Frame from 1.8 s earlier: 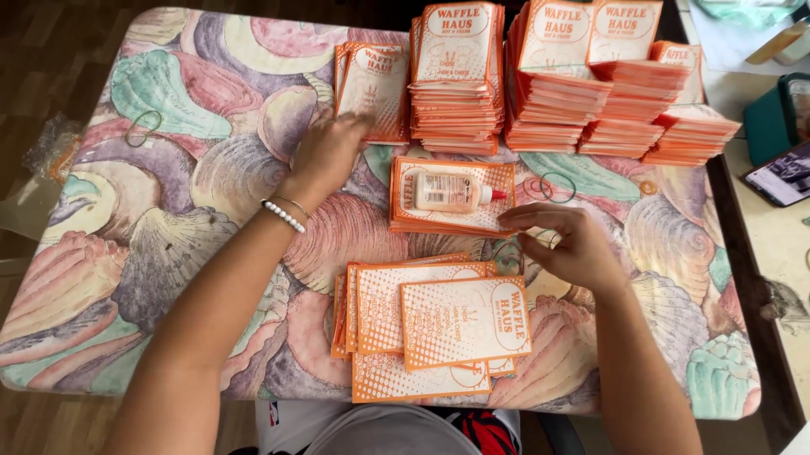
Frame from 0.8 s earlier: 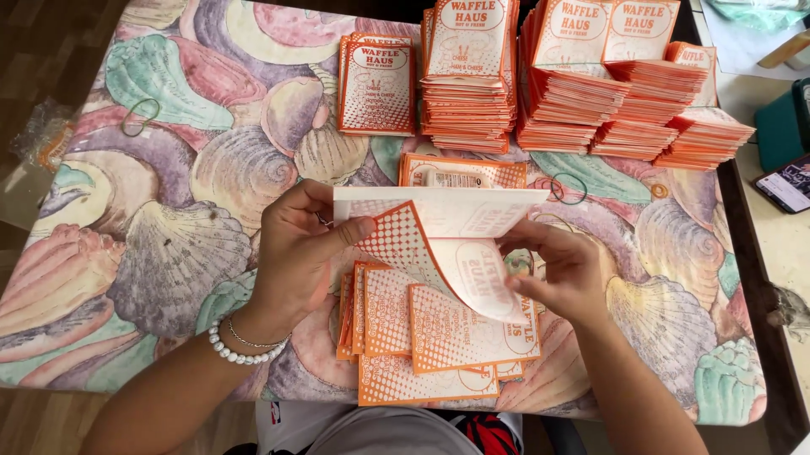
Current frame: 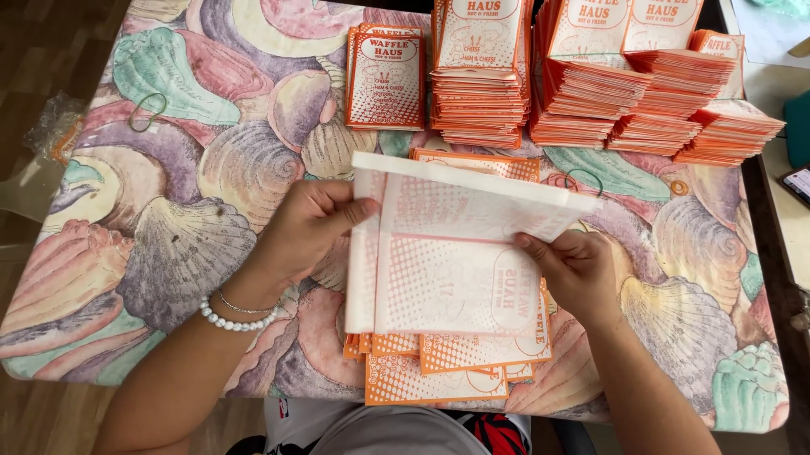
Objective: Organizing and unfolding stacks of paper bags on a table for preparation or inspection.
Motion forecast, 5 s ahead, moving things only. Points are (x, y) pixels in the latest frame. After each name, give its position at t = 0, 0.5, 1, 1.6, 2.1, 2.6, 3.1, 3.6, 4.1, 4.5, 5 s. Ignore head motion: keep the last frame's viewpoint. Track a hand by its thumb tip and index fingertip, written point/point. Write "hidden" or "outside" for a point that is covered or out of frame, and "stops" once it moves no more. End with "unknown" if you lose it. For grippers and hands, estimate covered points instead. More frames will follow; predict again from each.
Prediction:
small stack of orange Waffle Haus bags: (443, 358) (443, 358) (443, 358) (443, 358) (443, 358) (443, 358) (413, 365) (380, 362) (394, 335) (397, 346) (359, 360)
Waffle Haus paper bag: (437, 243) (369, 160) (455, 256) (357, 80) (397, 102) (378, 107) (336, 108) stops
Waffle Haus paper bag: (466, 253) (456, 288) hidden hidden (426, 266) (426, 266) (411, 283) hidden hidden hidden hidden
Waffle Haus paper bag: hidden hidden (460, 256) (458, 267) (454, 321) (455, 319) (444, 340) hidden hidden hidden hidden
left hand: (375, 202)/(388, 199) (294, 136)/(304, 133) (380, 220)/(387, 227) (286, 69)/(289, 54) (338, 119)/(363, 117) (324, 137)/(348, 128) (386, 329)/(342, 246) (381, 341)/(353, 270) (350, 333)/(322, 282) (363, 345)/(349, 292) (368, 369)/(352, 296)
right hand: (520, 240)/(525, 259) (542, 269)/(487, 252) (524, 248)/(533, 249) (523, 255)/(519, 252) (513, 274)/(481, 282) (463, 321)/(453, 247) (436, 347)/(432, 263) (440, 313)/(456, 281) (489, 290)/(521, 227) (468, 314)/(515, 253) (419, 364)/(363, 303)

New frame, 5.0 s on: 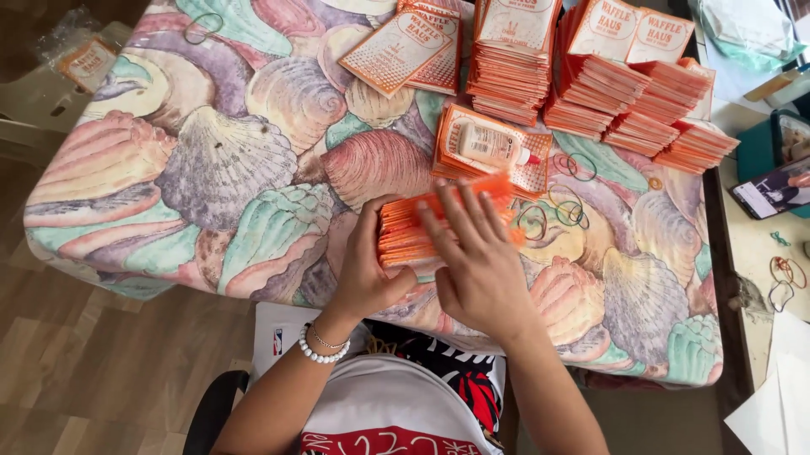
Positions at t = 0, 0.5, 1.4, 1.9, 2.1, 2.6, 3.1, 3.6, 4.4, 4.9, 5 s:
small stack of orange Waffle Haus bags: (430, 224) (432, 240) (460, 269) (455, 254) (451, 258) (465, 255) (462, 258) (443, 260) (450, 254) (443, 251) (442, 251)
left hand: (403, 271)/(403, 201) (412, 267)/(408, 223) (459, 254)/(437, 212) (417, 296)/(439, 232) (413, 301)/(437, 232) (419, 293)/(439, 231) (416, 297)/(442, 221) (411, 296)/(428, 239) (472, 289)/(462, 225) (447, 287)/(435, 222) (447, 288)/(440, 225)
right hand: (450, 269)/(417, 203) (459, 248)/(444, 227) (457, 229)/(463, 237) (472, 318)/(455, 204) (474, 303)/(443, 209) (503, 267)/(540, 193) (474, 294)/(527, 195) (442, 254)/(442, 213) (430, 296)/(436, 227) (427, 307)/(440, 219) (440, 287)/(444, 221)

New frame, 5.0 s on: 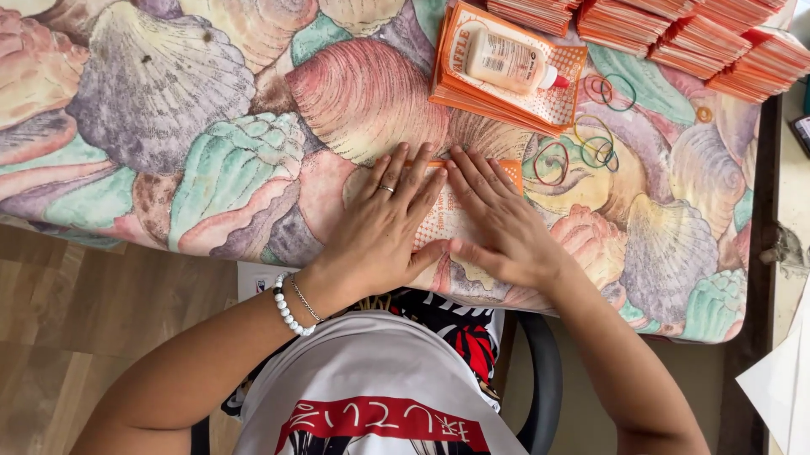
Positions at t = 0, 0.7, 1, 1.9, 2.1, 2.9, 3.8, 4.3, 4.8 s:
white glue bottle with red cap: (510, 63) (510, 63) (510, 63) (510, 63) (510, 63) (510, 63) (548, 48) (658, 108) (686, 136)
small stack of orange Waffle Haus bags: (443, 209) (449, 207) (443, 206) (435, 208) (436, 209) (447, 213) (460, 208) (464, 211) (469, 219)
left hand: (447, 247)/(441, 170) (440, 251)/(427, 167) (440, 251)/(417, 164) (405, 233)/(410, 170) (407, 233)/(415, 173) (401, 258)/(420, 192) (404, 261)/(423, 192) (404, 261)/(424, 199) (397, 259)/(430, 210)
right hand: (439, 247)/(446, 164) (433, 249)/(433, 187) (447, 232)/(451, 174) (421, 231)/(433, 159) (448, 267)/(447, 157) (443, 275)/(435, 155) (554, 82)/(552, 35) (637, 136)/(674, 105) (519, 115)/(527, 82)

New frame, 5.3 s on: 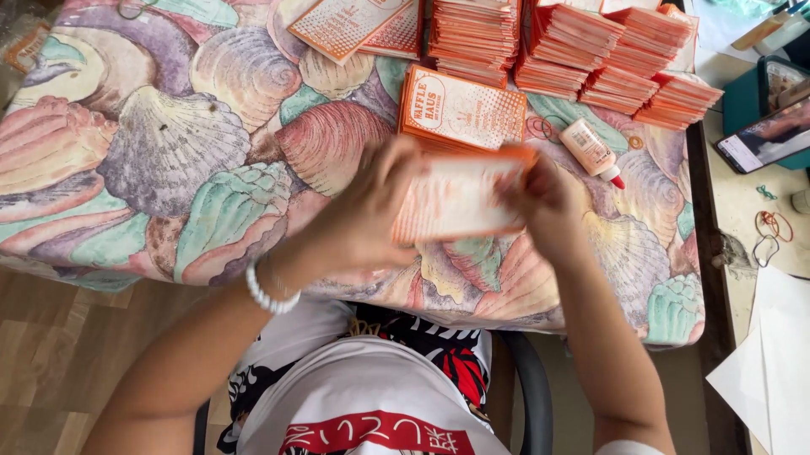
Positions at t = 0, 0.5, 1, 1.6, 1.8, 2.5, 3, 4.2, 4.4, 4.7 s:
small stack of orange Waffle Haus bags: (458, 196) (470, 100) (468, 102) hidden hidden hidden hidden hidden hidden hidden
thick stack of orange Waffle Haus bags: (463, 111) (467, 122) (468, 119) (481, 112) (469, 109) (461, 103) (472, 101) (467, 126) (462, 127) (456, 121)
left hand: (403, 241)/(431, 176) (425, 78)/(394, 77) (430, 95)/(428, 97) (436, 118)/(438, 88) (424, 130)/(413, 67) (435, 123)/(418, 67) (429, 122)/(417, 66) (426, 113)/(397, 70) (416, 115)/(398, 79) (418, 113)/(404, 77)
right hand: (501, 184)/(506, 150) (517, 88)/(523, 87) (502, 104)/(525, 117) (519, 118)/(533, 76) (501, 145)/(529, 76) (432, 97)/(413, 53) (588, 77)/(592, 75) (480, 103)/(468, 103) (455, 116)/(458, 87) (466, 172)/(449, 72)

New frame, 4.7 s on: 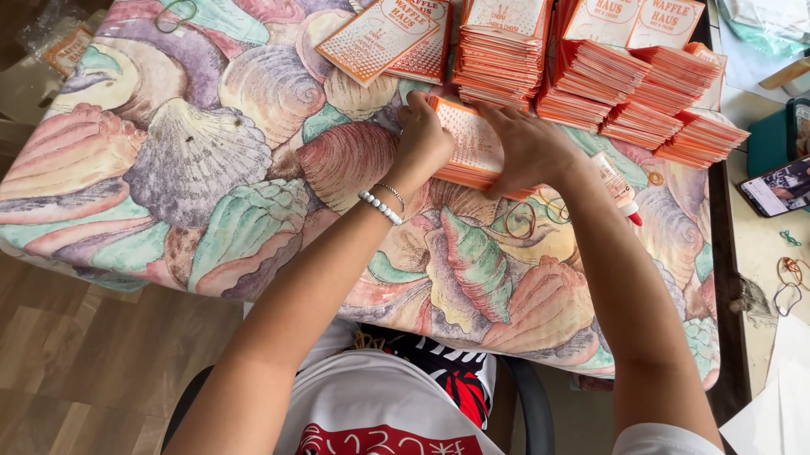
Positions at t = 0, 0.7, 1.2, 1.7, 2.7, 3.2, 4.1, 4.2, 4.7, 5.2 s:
white glue bottle with red cap: (614, 185) (614, 185) (614, 185) (614, 185) (599, 176) (486, 133) (492, 141) stops
thick stack of orange Waffle Haus bags: (478, 149) (485, 145) (492, 145) (497, 148) (484, 147) stops
Waffle Haus paper bag: (377, 38) (377, 38) (377, 38) (377, 38) (377, 38) (377, 38) (369, 26) (370, 28) (304, 154) (261, 188)
left hand: (441, 138)/(430, 103) (435, 192)/(474, 94) (436, 183)/(469, 102) (489, 181)/(480, 142) (439, 166)/(451, 133) (437, 165)/(451, 128) (361, 84)/(351, 45) (330, 71)/(341, 82) (242, 147)/(253, 161) (171, 153)/(186, 148)
right hand: (485, 201)/(475, 102) (493, 196)/(480, 97) (477, 185)/(476, 141) (465, 183)/(458, 161) (596, 192)/(608, 182) (492, 159)/(484, 129) (517, 114)/(520, 96) (516, 117)/(517, 101) (439, 158)/(480, 64) (292, 171)/(302, 165)

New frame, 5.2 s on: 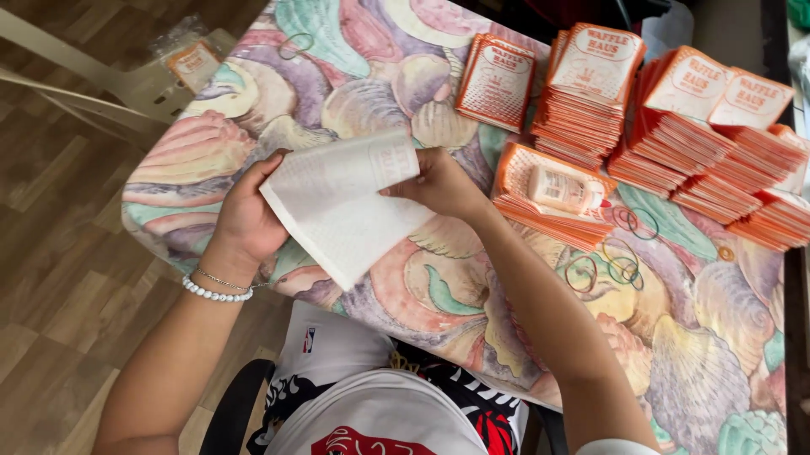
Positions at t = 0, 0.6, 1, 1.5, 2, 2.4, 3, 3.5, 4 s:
Waffle Haus paper bag: (348, 202) (457, 287) (458, 283) (455, 277) (472, 286) (481, 304) (481, 304) hidden hidden
bunch of Waffle Haus paper bags: (497, 82) (497, 82) (497, 82) (497, 82) (497, 82) (497, 82) (489, 133) (484, 275) (493, 278)
left hand: (281, 161)/(293, 158) (417, 283)/(426, 281) (417, 325)/(419, 279) (418, 305)/(429, 268) (427, 306)/(434, 275) (473, 122)/(488, 99) (428, 142)/(410, 136) (424, 248)/(430, 243) (427, 247)/(433, 249)
right hand: (380, 192)/(389, 188) (564, 276)/(530, 239) (456, 289)/(454, 253) (447, 317)/(447, 260) (501, 287)/(497, 263) (519, 275)/(512, 261) (556, 241)/(567, 217) (533, 271)/(542, 252) (547, 274)/(554, 277)

